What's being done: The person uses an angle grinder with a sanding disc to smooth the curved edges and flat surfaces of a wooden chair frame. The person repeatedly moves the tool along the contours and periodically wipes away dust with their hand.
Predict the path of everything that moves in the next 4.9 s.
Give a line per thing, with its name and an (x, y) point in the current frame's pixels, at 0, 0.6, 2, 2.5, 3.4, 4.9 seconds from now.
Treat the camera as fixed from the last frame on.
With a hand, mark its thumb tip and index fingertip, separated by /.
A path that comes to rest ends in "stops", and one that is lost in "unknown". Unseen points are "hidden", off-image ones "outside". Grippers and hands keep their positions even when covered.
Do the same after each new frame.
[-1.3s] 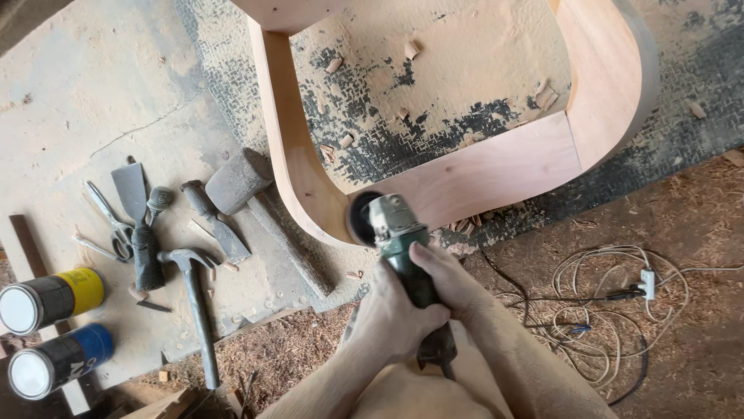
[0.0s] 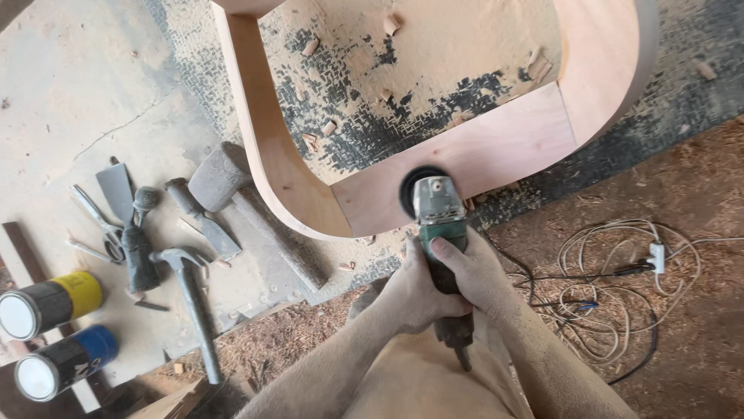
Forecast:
green angle grinder with sanding disc: (443, 249) (346, 298) (376, 296) (327, 285) (388, 254) (418, 230)
left hand: (468, 309)/(424, 243) (397, 342)/(326, 284) (422, 345)/(357, 291) (378, 338)/(317, 271) (425, 301)/(367, 252) (444, 276)/(409, 222)
right hand: (434, 243)/(432, 237) (356, 269)/(324, 276) (387, 272)/(358, 278) (324, 286)/(305, 270) (389, 231)/(373, 236) (406, 223)/(401, 218)

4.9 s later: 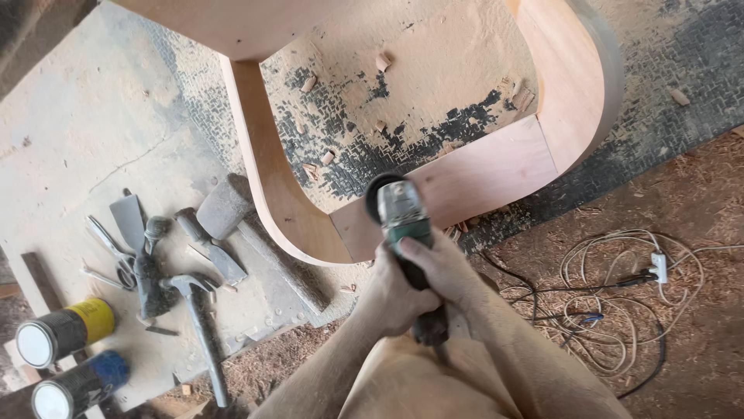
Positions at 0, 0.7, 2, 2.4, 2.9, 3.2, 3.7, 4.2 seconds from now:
green angle grinder with sanding disc: (412, 250) (288, 259) (442, 271) (431, 267) (457, 243) (383, 272) (313, 286) (306, 233)
left hand: (437, 295)/(403, 243) (327, 298)/(269, 255) (406, 356)/(394, 296) (464, 321)/(428, 254) (480, 300)/(438, 235) (416, 324)/(357, 276) (346, 343)/(275, 274) (327, 283)/(266, 221)
right hand: (400, 245)/(395, 238) (292, 228)/(273, 224) (427, 267)/(426, 257) (418, 272)/(427, 250) (446, 239)/(450, 226) (393, 245)/(372, 255) (318, 248)/(300, 259) (316, 188)/(293, 198)

